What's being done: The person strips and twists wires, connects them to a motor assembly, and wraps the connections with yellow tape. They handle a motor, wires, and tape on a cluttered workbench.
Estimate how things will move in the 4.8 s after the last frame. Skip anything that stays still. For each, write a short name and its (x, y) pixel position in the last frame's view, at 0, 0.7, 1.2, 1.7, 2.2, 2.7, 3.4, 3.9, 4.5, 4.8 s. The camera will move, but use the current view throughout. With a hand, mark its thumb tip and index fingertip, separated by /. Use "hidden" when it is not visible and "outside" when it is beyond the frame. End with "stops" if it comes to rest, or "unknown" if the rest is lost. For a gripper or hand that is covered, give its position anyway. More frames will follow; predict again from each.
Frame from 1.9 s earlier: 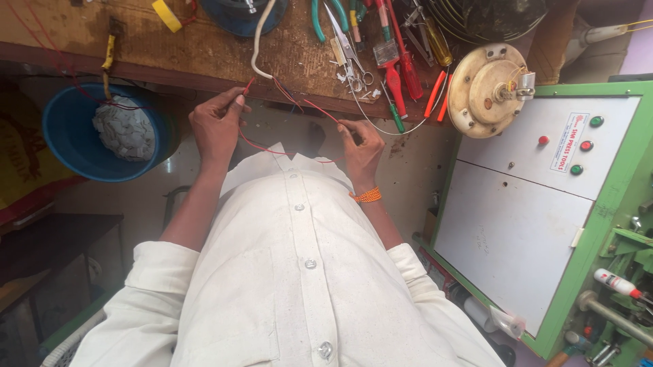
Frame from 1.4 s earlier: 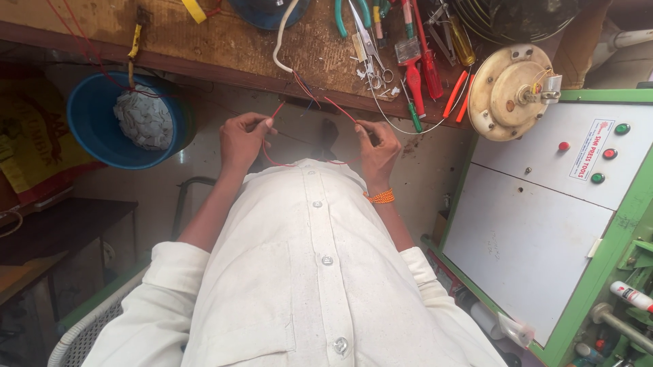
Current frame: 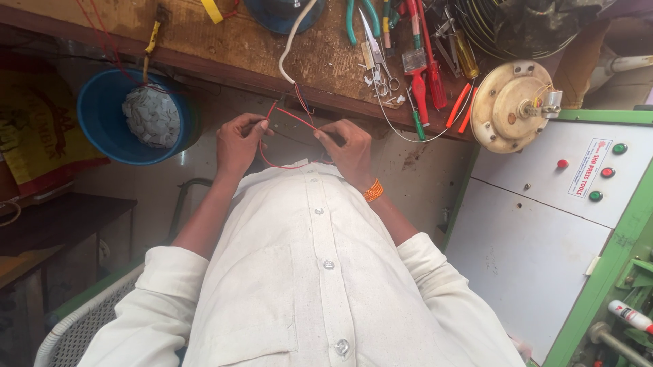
red test lead: (268, 113) (271, 112) (264, 107) (264, 103) (265, 102) (264, 101) (262, 92) stops
red test lead: (306, 123) (310, 116) (349, 106) (328, 138) (333, 130) (340, 127) (335, 132) (332, 125) stops
left hand: (265, 122)/(267, 122) (268, 122)/(269, 120) (261, 118)/(263, 116) (259, 113)/(260, 109) (261, 112)/(261, 110) (260, 111)/(261, 109) (258, 101)/(258, 99) stops
right hand: (317, 133)/(323, 131) (320, 125)/(326, 126) (353, 119)/(356, 120) (338, 149)/(341, 143) (342, 139)/(346, 137) (347, 136)/(350, 135) (343, 142)/(346, 139) (340, 136)/(343, 133) stops

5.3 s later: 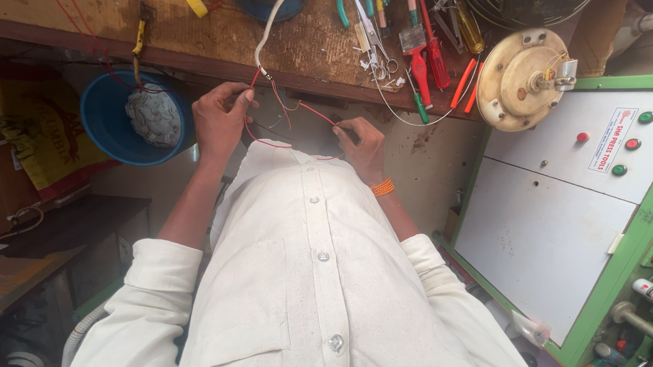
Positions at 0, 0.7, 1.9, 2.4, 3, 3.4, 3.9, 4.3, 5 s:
red test lead: (329, 120) (331, 115) (311, 140) (307, 143) (312, 142) (312, 140) (313, 140) (314, 142) (332, 146)
left hand: (250, 92)/(250, 89) (252, 92)/(252, 89) (258, 86)/(258, 85) stops
right hand: (336, 129)/(340, 127) (338, 126)/(341, 123) (322, 148)/(327, 146) (318, 151)/(325, 149) (320, 150)/(327, 149) (321, 149)/(327, 148) (322, 149)/(328, 147) (322, 149)/(329, 147) (340, 154)/(344, 155)

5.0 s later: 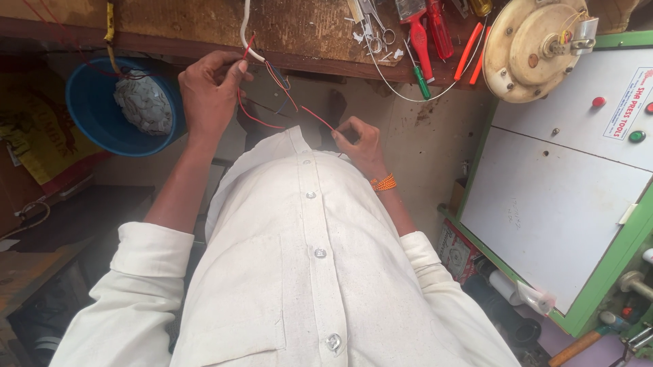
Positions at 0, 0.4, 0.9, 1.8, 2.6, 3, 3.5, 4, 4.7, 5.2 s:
red test lead: (326, 124) (325, 130) (328, 126) (331, 117) (334, 110) stops
right hand: (335, 133)/(340, 133) (334, 139)/(341, 140) (336, 136)/(341, 135) (339, 127)/(344, 128) (341, 121)/(345, 125) stops

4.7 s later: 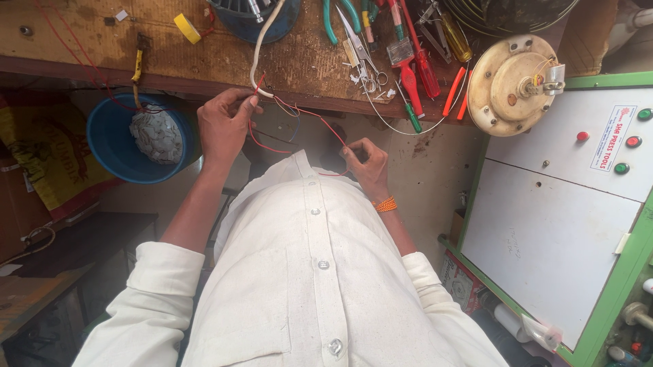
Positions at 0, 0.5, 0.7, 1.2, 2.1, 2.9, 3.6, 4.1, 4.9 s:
red test lead: (339, 138) (340, 138) (340, 138) (339, 138) (340, 139) (342, 141) (341, 139) (344, 137) (392, 119)
right hand: (345, 149)/(348, 152) (345, 149)/(348, 153) (345, 149)/(348, 151) (345, 149)/(348, 152) (345, 150)/(348, 153) (349, 152)/(352, 153) (347, 149)/(351, 150) (350, 148)/(354, 150) (390, 130)/(390, 132)

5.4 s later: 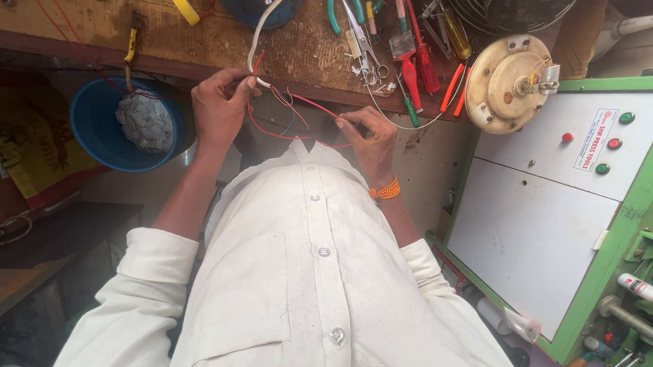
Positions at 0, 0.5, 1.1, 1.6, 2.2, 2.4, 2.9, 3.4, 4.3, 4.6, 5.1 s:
red test lead: (254, 71) (253, 69) (249, 65) (250, 67) (250, 65) (251, 66) (253, 65) (266, 68) stops
red test lead: (329, 111) (324, 100) (330, 102) (328, 105) (327, 105) (327, 107) (323, 140) (316, 149) (337, 145) (342, 142) (347, 140)
left hand: (254, 78)/(253, 74) (252, 76)/(252, 74) (248, 73)/(247, 68) (248, 76)/(248, 70) (249, 75)/(248, 70) (249, 75)/(248, 69) (252, 74)/(251, 70) (262, 75)/(261, 72) stops
right hand: (340, 121)/(342, 117) (336, 109)/(337, 109) (340, 113)/(342, 112) (337, 116)/(340, 115) (337, 115)/(340, 115) (336, 116)/(338, 116) (336, 148)/(339, 147) (326, 155)/(330, 154) (346, 155)/(349, 157) (349, 152)/(352, 154) (353, 151)/(355, 152)

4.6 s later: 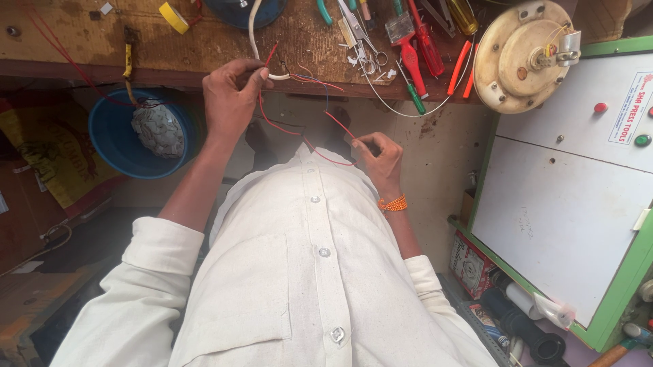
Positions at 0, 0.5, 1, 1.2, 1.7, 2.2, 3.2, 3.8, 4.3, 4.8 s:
red test lead: (348, 131) (352, 129) (353, 128) (352, 128) (352, 128) (353, 128) (364, 133) stops
white cable with thin coloured wires: (255, 51) (253, 49) (254, 49) (254, 49) (255, 49) (257, 50) (268, 55) stops
right hand: (355, 141)/(358, 143) (359, 140)/(361, 141) (359, 139)/(362, 141) (359, 138)/(362, 140) (359, 138)/(361, 141) (360, 139)/(361, 141) (369, 145)/(370, 146) stops

